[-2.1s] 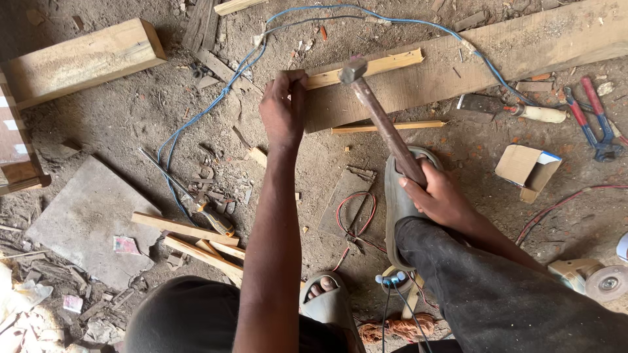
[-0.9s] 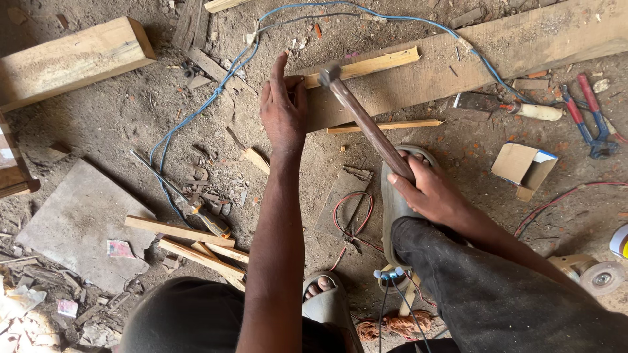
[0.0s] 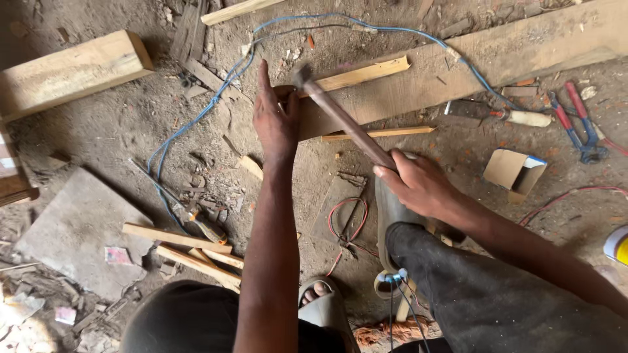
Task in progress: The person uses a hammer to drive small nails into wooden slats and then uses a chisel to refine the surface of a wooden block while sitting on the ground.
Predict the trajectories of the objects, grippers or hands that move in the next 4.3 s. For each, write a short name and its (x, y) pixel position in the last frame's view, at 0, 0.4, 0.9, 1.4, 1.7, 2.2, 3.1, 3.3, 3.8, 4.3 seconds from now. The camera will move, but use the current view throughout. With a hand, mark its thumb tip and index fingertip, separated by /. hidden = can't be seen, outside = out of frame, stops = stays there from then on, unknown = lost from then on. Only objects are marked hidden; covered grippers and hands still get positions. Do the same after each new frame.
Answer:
hammer with wooden handle: (345, 122) (385, 156) (391, 149) (409, 156) (463, 151) (503, 162) (462, 153) (457, 148) (452, 146) (460, 147)
pale wooden slat: (348, 77) hidden hidden hidden outside stops
orange-tan wooden slat: (177, 238) (177, 238) (160, 250) (188, 170) (349, 81) (366, 76) (366, 71) (368, 73) (371, 76) (358, 92)
left hand: (290, 92)/(260, 64) (159, 23)/outside (194, 247)/(197, 233) (211, 175)/(211, 156) (352, 93)/(362, 67) (425, 82)/(438, 65) (398, 54)/(403, 48) (400, 58)/(402, 60) (388, 62)/(384, 59) (362, 105)/(370, 92)
right hand: (379, 171)/(391, 169) (407, 204)/(412, 210) (411, 197)/(419, 201) (422, 204)/(427, 216) (453, 208)/(443, 210) (477, 215)/(464, 215) (451, 215)/(450, 210) (448, 211)/(448, 206) stops

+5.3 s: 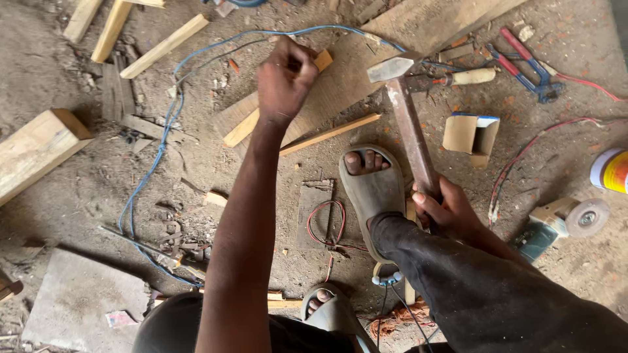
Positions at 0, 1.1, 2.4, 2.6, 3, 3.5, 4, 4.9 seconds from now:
hammer with wooden handle: (410, 132) (375, 105) (454, 115) (437, 123) (367, 121) (337, 137) (327, 145) (305, 147)
orange-tan wooden slat: (278, 99) (280, 101) (290, 95) (290, 95) (285, 99) stops
left hand: (304, 59)/(308, 60) (313, 63)/(309, 60) (370, 52)/(365, 46) (284, 30)/(288, 28) (266, 102)/(266, 89) (238, 121)/(243, 121) (244, 114)/(245, 116) (252, 116)/(228, 98)
right hand: (418, 197)/(416, 189) (405, 170)/(401, 172) (453, 180)/(442, 182) (442, 180)/(432, 182) (398, 175)/(391, 179) (378, 183)/(375, 186) (367, 185)/(371, 191) (358, 186)/(360, 179)

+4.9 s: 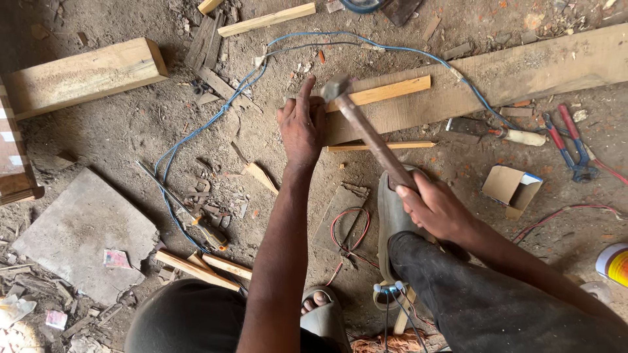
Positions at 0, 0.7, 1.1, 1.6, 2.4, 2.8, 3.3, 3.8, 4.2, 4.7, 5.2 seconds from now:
hammer with wooden handle: (371, 139) (388, 146) (396, 151) (419, 160) (383, 196) stops
orange-tan wooden slat: (367, 96) (358, 97) (358, 97) (358, 97) (370, 87) (330, 12) (319, 28) stops
wooden slat with dark specks: (197, 271) (197, 271) (198, 270) (236, 230) (252, 188) (264, 187) (279, 171) (348, 111) (393, 84) (388, 84) (388, 97)
left hand: (322, 103)/(312, 79) (313, 106)/(307, 71) (223, 238)/(214, 243) (238, 243)/(235, 227) (244, 207)/(249, 185) (250, 195)/(259, 182) (267, 180)/(275, 167) (329, 123)/(334, 105) (375, 101)/(380, 75) (369, 103)/(367, 79) (372, 117)/(366, 91)
right hand: (403, 190)/(403, 187) (410, 202)/(404, 189) (407, 204)/(417, 199) (426, 215)/(441, 205) (393, 94)/(386, 76) (371, 14)/(370, 0) (356, 48)/(361, 55) (416, 43)/(423, 43) (460, 154)/(455, 147) (472, 212)/(476, 211) (467, 194)/(465, 185)

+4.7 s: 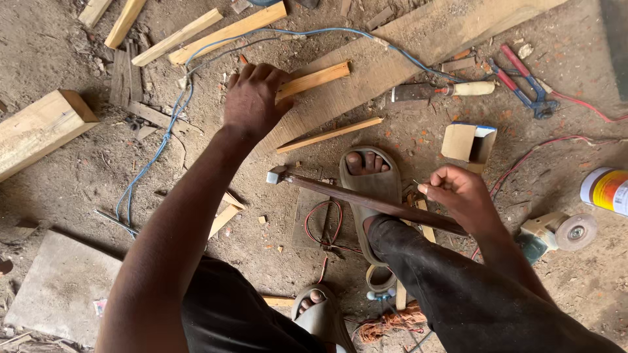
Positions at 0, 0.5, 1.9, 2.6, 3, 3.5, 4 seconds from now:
hammer with wooden handle: (348, 196) (348, 196) (363, 200) (390, 145) (401, 133) (386, 138) (393, 130)
wooden slat with dark specks: (294, 86) (300, 99) (300, 103) (298, 109) (298, 106) (299, 106) (302, 109)
left hand: (293, 105)/(284, 80) (300, 118)/(288, 92) (339, 85)/(337, 86) (341, 91)/(338, 90) (340, 90)/(338, 74) (342, 91)/(340, 63) (342, 87)/(339, 64)
right hand: (424, 190)/(429, 189) (409, 178)/(406, 169) (422, 227)/(432, 217) (413, 207)/(410, 205) (404, 192)/(404, 182) (397, 189)/(405, 174) (400, 187)/(402, 178)

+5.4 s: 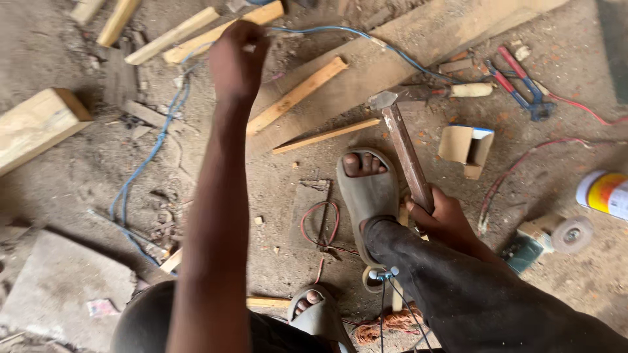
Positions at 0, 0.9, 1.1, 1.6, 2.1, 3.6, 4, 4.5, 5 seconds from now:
hammer with wooden handle: (405, 152) (308, 159) (308, 160) (312, 164) (291, 153) (333, 160) (353, 151) (389, 162) (385, 171)
wooden slat with dark specks: (296, 95) (284, 95) (285, 93) (289, 93) (290, 91) (142, 72) stops
orange-tan wooden slat: (173, 261) (173, 261) (173, 261) (173, 261) (173, 261) (172, 247) (179, 179) (270, 89) (268, 96)
left hand: (265, 35)/(261, 34) (236, 114)/(233, 114) (235, 113)/(232, 113) (237, 115)/(240, 118) (246, 117)/(225, 98) (188, 260)/(170, 239) (182, 201)/(177, 175) (262, 115)/(259, 82) (222, 106)/(223, 90)
right hand: (409, 207)/(412, 199) (341, 198)/(350, 180) (343, 200)/(351, 189) (347, 203)/(357, 196) (334, 193)/(331, 168) (357, 195)/(365, 191) (367, 192)/(374, 192) (396, 207)/(410, 197) (478, 138)/(477, 131)

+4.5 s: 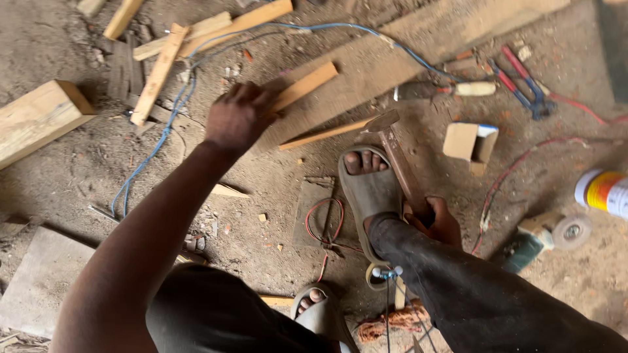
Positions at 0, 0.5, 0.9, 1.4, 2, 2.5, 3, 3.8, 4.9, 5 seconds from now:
hammer with wooden handle: (402, 169) (399, 177) (399, 177) (399, 177) (399, 177) (399, 177) (399, 177) (414, 176) (396, 150) (396, 150)
orange-tan wooden slat: (289, 95) (287, 102) (280, 108) (280, 108) (280, 108) (280, 108) (280, 108) (289, 115) (285, 121) (284, 116)
left hand: (278, 121)/(276, 88) (241, 111)/(241, 96) (117, 187)/(104, 179) (105, 203)/(91, 197) (134, 176)/(120, 168) (176, 143)/(167, 132) (338, 163)/(338, 135) (335, 93)/(341, 84) (256, 115)/(241, 116) (268, 148)/(244, 121)
right hand: (408, 213)/(422, 203) (489, 146)/(489, 139) (457, 148)/(469, 138) (461, 142)/(456, 134) (486, 161)/(488, 162) (381, 73)/(386, 69) (371, 141)/(376, 143) (409, 213)/(423, 201) (337, 134)/(323, 119) (326, 126)/(311, 115)

